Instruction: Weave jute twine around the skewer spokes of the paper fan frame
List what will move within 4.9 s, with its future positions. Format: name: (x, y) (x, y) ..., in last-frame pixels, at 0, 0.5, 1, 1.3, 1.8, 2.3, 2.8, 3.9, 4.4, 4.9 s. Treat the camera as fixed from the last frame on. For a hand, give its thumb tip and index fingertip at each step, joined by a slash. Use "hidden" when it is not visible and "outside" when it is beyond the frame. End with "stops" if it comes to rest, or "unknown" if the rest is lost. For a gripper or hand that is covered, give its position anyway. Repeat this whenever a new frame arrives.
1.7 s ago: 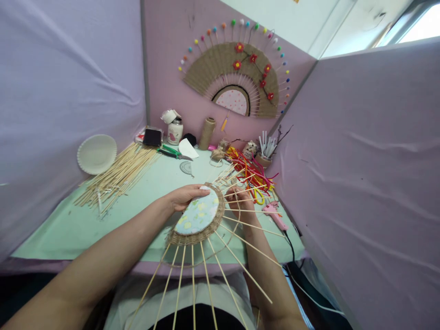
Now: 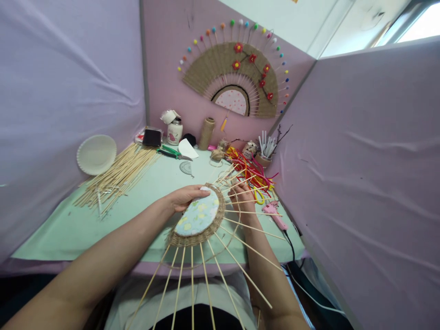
fan frame with skewer spokes: (201, 218) (199, 220) (200, 222) (200, 222) (199, 220) (198, 212) (195, 211) (184, 205) stops
pink hot glue gun: (273, 214) (273, 214) (273, 214) (273, 214) (273, 214) (273, 214) (274, 211) (258, 186) (236, 188) (233, 189)
jute twine strand: (238, 200) (238, 199) (238, 201) (238, 201) (238, 201) (228, 196) (224, 191) stops
left hand: (213, 195)/(213, 195) (213, 195)/(213, 195) (213, 197)/(215, 198) (213, 196)/(215, 198) (212, 195)/(214, 196) (208, 185)/(209, 190) (205, 183)/(210, 191) (203, 189)/(211, 193) (206, 191)/(212, 195) (205, 191)/(212, 196)
right hand: (234, 186)/(236, 186) (227, 183)/(229, 180) (226, 184)/(228, 185) (227, 184)/(229, 185) (227, 184)/(229, 185) (268, 198)/(270, 195) (271, 215)/(281, 212) (251, 195)/(233, 198) (243, 196)/(228, 199) (242, 196)/(228, 201)

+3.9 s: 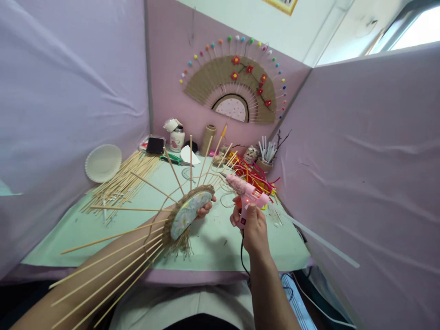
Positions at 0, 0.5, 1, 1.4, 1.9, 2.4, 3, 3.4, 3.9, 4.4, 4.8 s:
fan frame with skewer spokes: (186, 211) (185, 212) (185, 212) (185, 212) (185, 212) (185, 212) (185, 213) (185, 213) (185, 213) (187, 215) (196, 225)
pink hot glue gun: (247, 192) (233, 194) (233, 195) (233, 195) (235, 195) (236, 195) (236, 195) (237, 195) (239, 194) (279, 220) (274, 223)
left hand: (204, 195)/(212, 199) (207, 197)/(213, 201) (206, 197)/(213, 202) (205, 196)/(213, 201) (206, 197)/(213, 202) (206, 196)/(212, 201) (206, 196)/(213, 202) (206, 197)/(213, 204) (207, 200)/(213, 203) (209, 192)/(212, 198) (217, 194)/(215, 203)
right hand: (251, 200)/(233, 203) (243, 201)/(229, 205) (242, 202)/(229, 206) (242, 202)/(229, 206) (242, 203)/(229, 206) (242, 203)/(229, 206) (242, 203)/(230, 207) (241, 203)/(229, 207) (242, 201)/(230, 205) (275, 221)/(280, 223) (274, 215)/(274, 212)

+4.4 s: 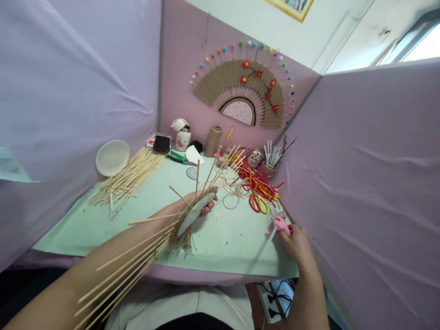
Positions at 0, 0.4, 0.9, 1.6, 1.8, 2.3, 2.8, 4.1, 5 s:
fan frame with skewer spokes: (192, 213) (200, 224) (200, 231) stops
jute twine strand: (230, 198) (232, 203) (240, 210) stops
left hand: (214, 192)/(217, 198) (222, 194)/(218, 203) (224, 200)/(219, 208) (225, 201)/(219, 208) (225, 201)/(219, 208) (225, 196)/(218, 204) stops
right hand: (278, 226)/(282, 228) (277, 219)/(277, 216) (241, 207)/(240, 210) (240, 208)/(244, 214) (241, 206)/(243, 211) (235, 213)/(237, 211) (239, 208)/(239, 209) stops

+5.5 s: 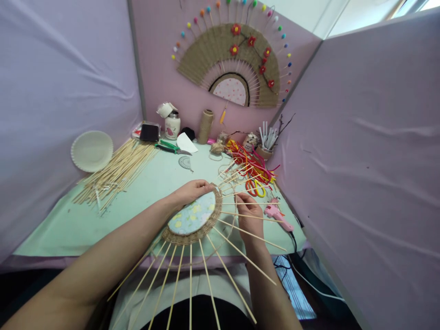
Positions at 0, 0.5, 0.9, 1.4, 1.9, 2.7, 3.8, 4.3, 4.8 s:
fan frame with skewer spokes: (195, 218) (195, 217) (195, 202) (195, 203) (192, 207) (191, 209) (192, 209) (184, 197) (178, 192)
jute twine strand: (235, 196) (235, 196) (227, 190) (227, 190) (229, 184) (231, 175) (231, 177) (235, 142) (232, 166)
left hand: (218, 186)/(211, 192) (217, 184)/(212, 192) (202, 169)/(199, 175) (205, 171)/(202, 177) (207, 172)/(205, 179) (208, 175)/(205, 182) (207, 174)/(204, 181) (193, 159)/(194, 165) (182, 152)/(185, 164)
right hand: (235, 195)/(235, 195) (234, 197)/(234, 194) (263, 197)/(263, 194) (264, 198)/(266, 195) (215, 179)/(216, 167) (238, 151)/(239, 139) (223, 169)/(224, 168) (249, 129)/(247, 133) (264, 147)/(267, 146)

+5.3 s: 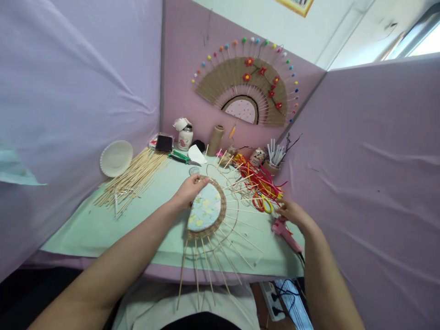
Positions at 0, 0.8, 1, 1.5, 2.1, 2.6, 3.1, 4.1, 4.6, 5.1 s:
fan frame with skewer spokes: (209, 210) (212, 208) (213, 206) (214, 205) (226, 209) (219, 207) (218, 207) (218, 207) (219, 207) (221, 198)
pink hot glue gun: (283, 232) (293, 229) (300, 230) (292, 223) (255, 191) (195, 186) (197, 185) (206, 185) (210, 184) (284, 195)
jute twine strand: (236, 195) (238, 198) (239, 198) (238, 198) (206, 174) (203, 175) (203, 175) (202, 176) (202, 176) (244, 196)
left hand: (212, 177)/(206, 182) (211, 178)/(206, 182) (209, 177)/(204, 181) (208, 178)/(206, 181) (223, 192)/(222, 188) (225, 191)/(225, 191) (224, 193)/(224, 191) (223, 193)/(223, 192) (223, 194)/(223, 191) (211, 181)/(210, 179)
right hand: (275, 208)/(273, 202) (281, 237)/(286, 231) (289, 231)/(291, 230) unknown

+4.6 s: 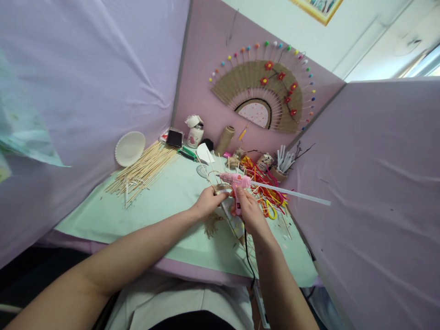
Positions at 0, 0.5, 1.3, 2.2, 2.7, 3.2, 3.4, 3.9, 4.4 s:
fan frame with skewer spokes: (227, 207) (229, 199) (212, 215) (212, 231) stops
pink hot glue gun: (237, 183) (302, 203) (284, 227) (289, 232) stops
jute twine strand: (213, 174) (253, 199) (254, 209) (259, 219) stops
left hand: (233, 195)/(232, 192) (221, 181)/(220, 178) (229, 191)/(226, 195) (237, 204)/(237, 208) stops
right hand: (238, 186)/(231, 198) (317, 215)/(294, 214) (275, 217)/(278, 216) (244, 192)/(243, 194) unknown

